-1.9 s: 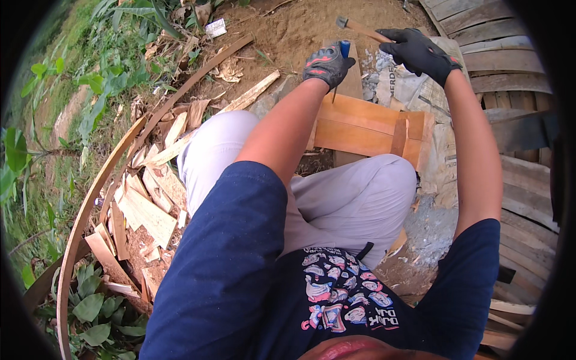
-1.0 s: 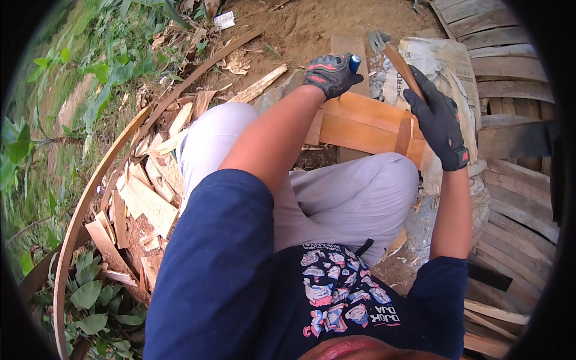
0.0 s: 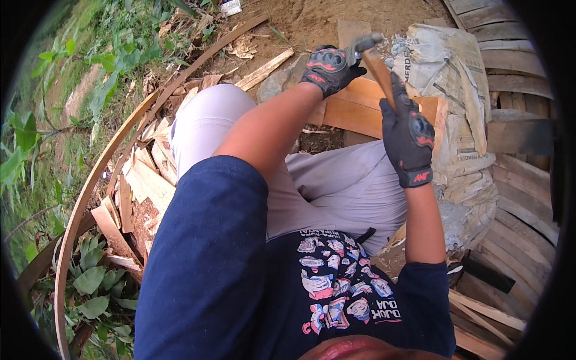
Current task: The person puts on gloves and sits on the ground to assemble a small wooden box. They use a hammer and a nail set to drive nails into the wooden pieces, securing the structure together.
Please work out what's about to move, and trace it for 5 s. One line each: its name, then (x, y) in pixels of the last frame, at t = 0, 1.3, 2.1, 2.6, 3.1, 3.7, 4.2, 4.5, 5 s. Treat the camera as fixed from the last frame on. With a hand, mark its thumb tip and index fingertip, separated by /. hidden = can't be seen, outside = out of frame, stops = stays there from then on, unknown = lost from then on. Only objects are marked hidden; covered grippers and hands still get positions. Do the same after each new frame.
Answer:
claw hammer with wooden handle: (383, 76) (389, 103) (388, 103) (388, 103) (389, 103) (389, 103) (388, 103) (402, 69) (394, 55)
blue-handled chisel: (349, 65) (349, 51) (353, 51) (354, 51) (354, 51) (353, 51) (353, 51) (354, 53) (358, 54)
left hand: (364, 72)/(351, 68) (358, 48)/(349, 32) (365, 50)/(358, 42) (365, 49)/(358, 38) (366, 51)/(359, 39) (364, 49)/(358, 38) (365, 49)/(358, 37) (367, 49)/(360, 39) (369, 53)/(362, 44)
right hand: (388, 104)/(399, 76) (397, 119)/(398, 106) (391, 121)/(397, 105) (392, 121)/(397, 105) (396, 120)/(398, 107) (396, 120)/(398, 107) (394, 120)/(398, 107) (402, 85)/(407, 73) (397, 65)/(406, 53)

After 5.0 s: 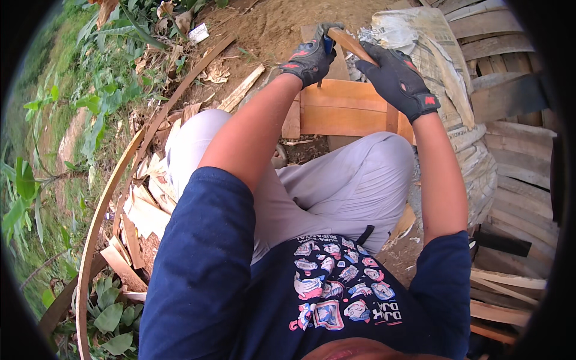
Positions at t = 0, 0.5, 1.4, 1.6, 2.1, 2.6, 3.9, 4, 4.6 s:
claw hammer with wooden handle: (357, 50) (354, 52) (358, 59) (385, 59) (379, 89) (380, 76) stops
blue-handled chisel: (324, 57) (321, 58) (324, 61) (322, 57) (313, 42) (331, 53) (326, 55) stops
left hand: (334, 53)/(326, 45) (328, 55)/(322, 45) (332, 56)/(322, 49) (333, 55)/(324, 46) (328, 22)/(323, 24) (349, 36)/(341, 39) (346, 32)/(335, 48) stops
right hand: (361, 60)/(369, 45) (361, 61)/(367, 47) (364, 70)/(368, 57) (382, 76)/(388, 65) (379, 94)/(375, 92) (376, 80)/(376, 77) (374, 81)/(371, 82) (373, 81)/(373, 81) (371, 82)/(374, 78)

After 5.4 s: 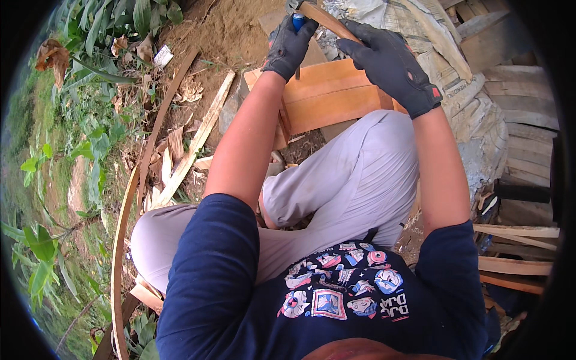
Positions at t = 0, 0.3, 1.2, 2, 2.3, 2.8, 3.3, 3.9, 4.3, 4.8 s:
claw hammer with wooden handle: (334, 25) (334, 26) (324, 25) (311, 18) (306, 10) (321, 19) (365, 52) (363, 58) (364, 61) (355, 65)
left hand: (315, 23)/(304, 23) (316, 24)/(306, 20) (303, 19)/(297, 13) (292, 23)/(293, 23) (295, 22)/(293, 23) (303, 22)/(301, 30) (300, 13)/(295, 31) (296, 11)/(294, 32) (292, 13)/(289, 31) (298, 14)/(292, 31)
right hand: (346, 40)/(348, 36) (345, 43)/(350, 38) (330, 38)/(337, 22) (323, 33)/(328, 25) (317, 28)/(324, 20) (336, 36)/(341, 28) (374, 75)/(378, 63) (370, 81)/(372, 71) (369, 83)/(372, 73) (363, 85)/(368, 72)

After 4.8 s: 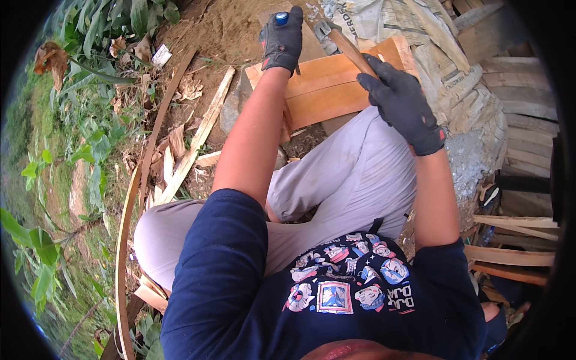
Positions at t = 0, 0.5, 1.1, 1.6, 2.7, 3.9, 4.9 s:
claw hammer with wooden handle: (356, 57) (314, 12) (308, 17) (318, 23) (328, 21) (387, 74) (384, 76)
blue-handled chisel: (289, 41) (293, 43) (288, 43) (295, 45) (296, 43) (293, 45) (278, 48)
left hand: (297, 10)/(292, 26) (303, 11)/(296, 20) (299, 12)/(291, 16) (306, 14)/(298, 17) (322, 23)/(310, 27) (306, 14)/(301, 31) (274, 14)/(272, 31)
right hand: (365, 76)/(368, 64) (334, 25)/(335, 20) (328, 30)/(333, 22) (334, 33)/(334, 23) (342, 40)/(348, 32) (394, 94)/(392, 82) (389, 94)/(389, 83)

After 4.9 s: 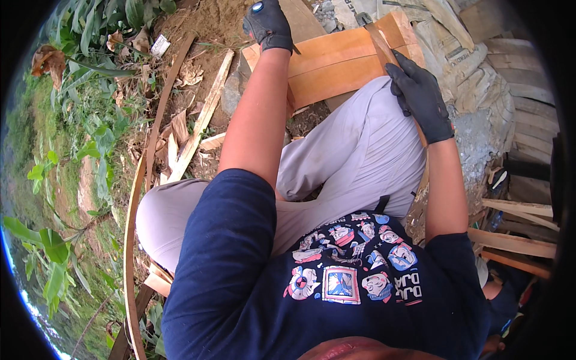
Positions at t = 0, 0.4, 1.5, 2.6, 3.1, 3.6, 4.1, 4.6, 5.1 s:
claw hammer with wooden handle: (384, 50) (370, 41) (313, 10) (395, 45) (396, 44) (397, 44) (385, 38) (370, 30) (350, 22)
blue-handled chisel: (276, 28) (284, 29) (289, 31) (287, 26) (297, 24) (299, 24) (304, 25) (303, 23) (307, 26)
left hand: outside/(270, 12) (286, 0)/(290, 13) (285, 8)/(284, 4) outside/(290, 15) (305, 1)/(302, 1) outside/(304, 5) outside/(317, 3) (322, 6)/(317, 4) (326, 5)/(321, 12)
right hand: (391, 67)/(391, 58) (356, 21)/outside (329, 17)/(331, 9) (397, 55)/(400, 47) (398, 55)/(401, 47) (398, 54)/(399, 46) (345, 16)/(344, 4) (353, 16)/(354, 10) (364, 32)/(363, 15)

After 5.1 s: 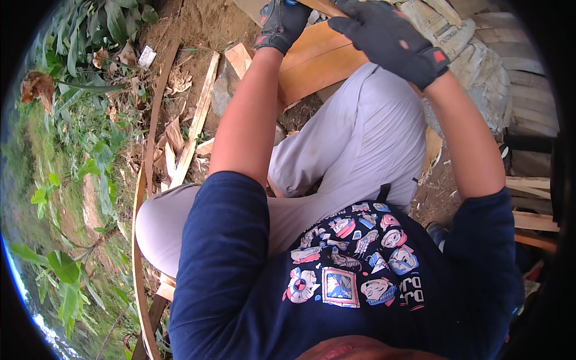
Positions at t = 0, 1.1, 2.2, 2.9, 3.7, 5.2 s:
claw hammer with wooden handle: (326, 8) (372, 30) hidden (379, 3) (392, 20) hidden
blue-handled chisel: (286, 19) (266, 21) hidden (261, 19) (275, 31) (266, 48)
left hand: outside/(298, 3) outside/(279, 9) (278, 4)/(277, 2) outside outside/(281, 13) (265, 19)/(272, 35)
right hand: (341, 16)/(339, 0) (379, 41)/(380, 33) outside (384, 22)/(393, 19) stops

